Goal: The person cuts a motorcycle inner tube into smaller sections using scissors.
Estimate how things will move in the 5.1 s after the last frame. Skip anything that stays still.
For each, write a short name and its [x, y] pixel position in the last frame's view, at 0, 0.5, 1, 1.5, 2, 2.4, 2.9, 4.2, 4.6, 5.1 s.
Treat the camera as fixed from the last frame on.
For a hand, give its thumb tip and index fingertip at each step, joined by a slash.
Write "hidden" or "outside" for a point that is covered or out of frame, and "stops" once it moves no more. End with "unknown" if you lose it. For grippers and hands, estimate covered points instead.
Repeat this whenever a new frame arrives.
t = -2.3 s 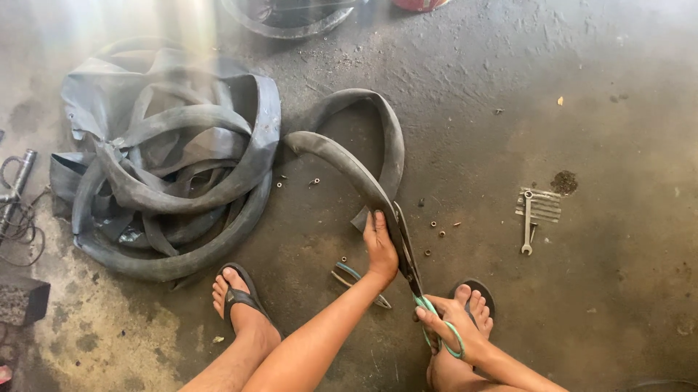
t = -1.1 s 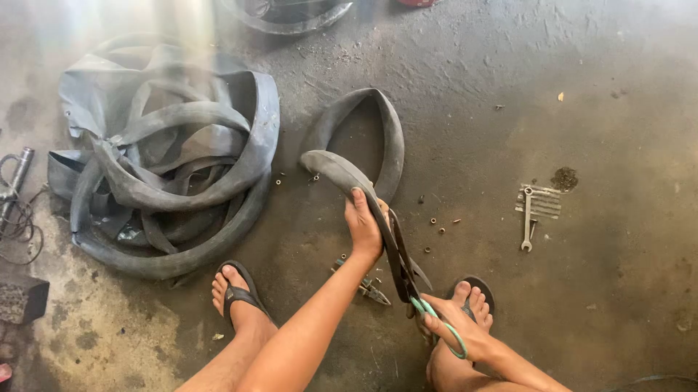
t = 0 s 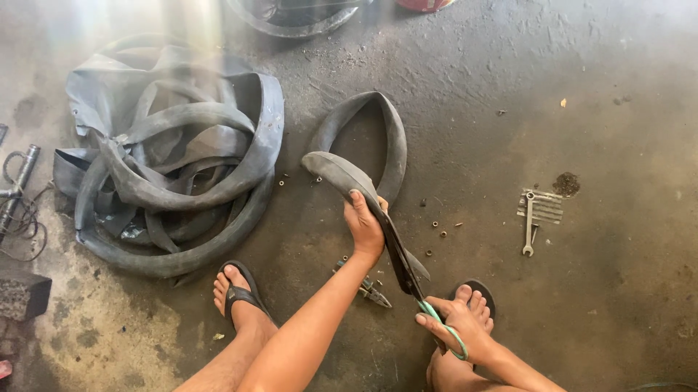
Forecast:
gray rubber inner tube length: [344, 174] [354, 184] [353, 183] [350, 192] [340, 145] [337, 151] [337, 151] [352, 161] [368, 166] [369, 171]
green-handled scissors: [419, 294] [422, 292] [424, 293] [423, 297] [421, 289] [425, 293] [425, 293] [429, 287] stops
left hand: [352, 192]/[370, 185] [378, 212]/[389, 213] [379, 211]/[385, 213] [324, 180]/[357, 163] [360, 165]/[353, 125] [352, 160]/[357, 136] [353, 159]/[357, 140] [346, 183]/[378, 153] [375, 196]/[401, 172] [380, 200]/[402, 171]
right hand: [419, 317]/[436, 322] [426, 313]/[431, 317] [422, 313]/[441, 316] [420, 315]/[432, 315] [421, 318]/[425, 290] [424, 322]/[435, 303] [421, 315]/[440, 314] [424, 311]/[441, 304] [433, 309]/[441, 284] [428, 308]/[447, 305]

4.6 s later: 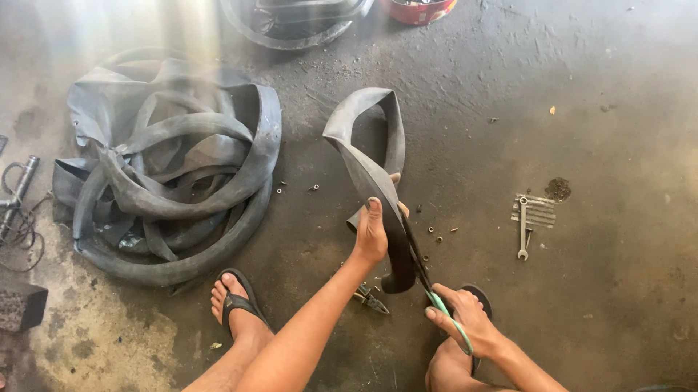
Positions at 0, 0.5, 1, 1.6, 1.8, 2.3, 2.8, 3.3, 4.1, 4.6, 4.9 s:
gray rubber inner tube length: [363, 172] [364, 176] [346, 167] [347, 163] [346, 163] [344, 163] [356, 163] [356, 167] [362, 167] [307, 129] [291, 128]
green-handled scissors: [428, 287] [428, 290] [426, 302] [430, 297] [430, 297] [430, 296] [434, 292] [434, 289] [440, 284] [436, 278] [427, 283]
left hand: [370, 200]/[396, 177] [375, 204]/[396, 176] [337, 161]/[347, 146] [360, 171]/[356, 164] [354, 170]/[355, 164] [346, 169]/[353, 162] [368, 182]/[367, 168] [358, 183]/[366, 166] [362, 181]/[364, 162] [245, 67]/[288, 55] [257, 121]/[272, 65]
right hand: [430, 313]/[437, 288] [425, 312]/[443, 309] [424, 332]/[438, 312] [428, 324]/[433, 292] [425, 321]/[438, 307] [424, 316]/[443, 310] [427, 313]/[444, 303] [426, 308]/[446, 303] [429, 300]/[445, 296] [432, 300]/[447, 290] [427, 309]/[442, 299]

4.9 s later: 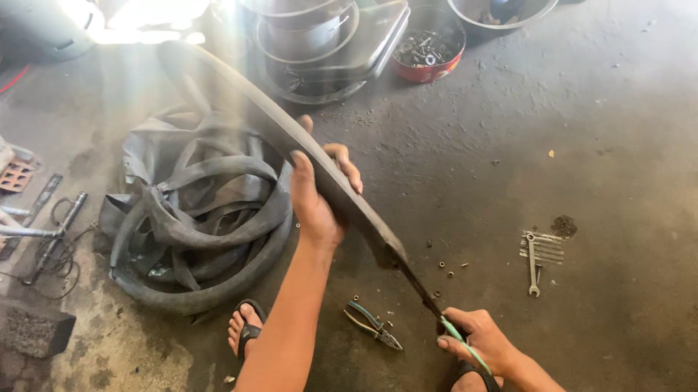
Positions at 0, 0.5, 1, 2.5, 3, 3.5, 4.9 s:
gray rubber inner tube length: [318, 166] [351, 174] [349, 179] [350, 183] [366, 182] [370, 185] [401, 202]
green-handled scissors: [438, 314] [425, 306] [431, 305] [435, 303] [442, 301] [442, 301] [460, 300]
left hand: [294, 159]/[305, 118] [337, 169]/[354, 167] [325, 167]/[343, 165] [323, 171]/[340, 163] [355, 188]/[365, 176] [357, 189]/[369, 179] [409, 226]/[410, 207]
right hand: [440, 340]/[454, 331] [423, 337]/[424, 316] [432, 341]/[430, 305] [430, 324]/[444, 317] [433, 326]/[446, 314] [435, 320]/[447, 316] [451, 316]/[466, 310]

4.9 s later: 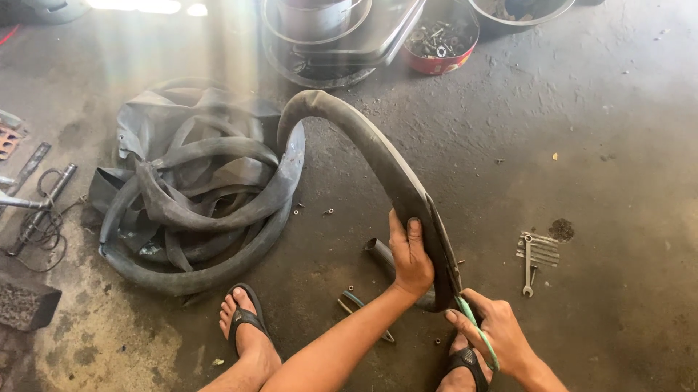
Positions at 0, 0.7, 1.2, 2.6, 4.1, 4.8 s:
gray rubber inner tube length: [407, 196] [392, 213] [402, 221] [413, 238] [421, 249] [415, 251]
left hand: [414, 221]/[415, 201] [349, 169]/[377, 150] [366, 178]/[391, 166] [377, 199]/[390, 187] [360, 179]/[380, 155] [345, 162]/[361, 143]
right hand: [448, 313]/[463, 308] [448, 333]/[460, 334] [446, 327]/[454, 325] [442, 325]/[457, 324] [452, 327]/[466, 326] [452, 321]/[459, 288]

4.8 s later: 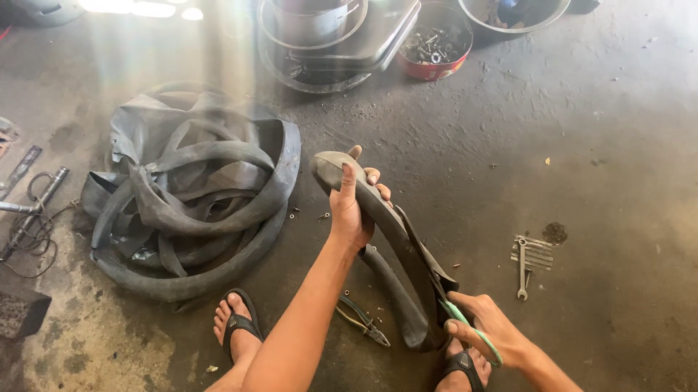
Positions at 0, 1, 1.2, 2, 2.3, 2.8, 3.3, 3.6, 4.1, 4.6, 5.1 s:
gray rubber inner tube length: [412, 256] [416, 262] [417, 263] [409, 261] [411, 268] [414, 274] [420, 275] [421, 278] [410, 265] stops
left hand: [343, 167]/[357, 147] [372, 180]/[375, 155] [375, 181]/[378, 157] [332, 169]/[342, 147] [349, 173]/[358, 153] [344, 176]/[356, 154] [383, 195]/[385, 165] [382, 197]/[386, 167] [321, 173]/[349, 155] [352, 180]/[370, 162] [349, 180]/[367, 168]
right hand: [449, 325]/[455, 292] [451, 320]/[455, 289] [445, 320]/[458, 310] [453, 344]/[458, 328] [454, 342]/[447, 327] [440, 335]/[455, 329] [456, 333]/[456, 301] [450, 333]/[452, 326] [441, 339]/[458, 329] [445, 339]/[447, 316] [439, 336]/[453, 322]

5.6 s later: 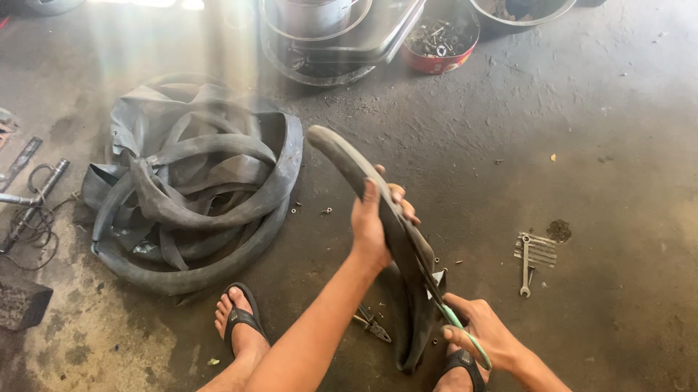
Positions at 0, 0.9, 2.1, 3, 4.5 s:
left hand: [365, 184]/[381, 170] [369, 197]/[390, 182] [363, 188]/[375, 175] [383, 205]/[391, 196] [369, 190]/[383, 184]
right hand: [441, 333]/[448, 317] [438, 325]/[456, 322] [435, 330]/[445, 311] [437, 326]/[448, 311] [434, 324]/[444, 298]

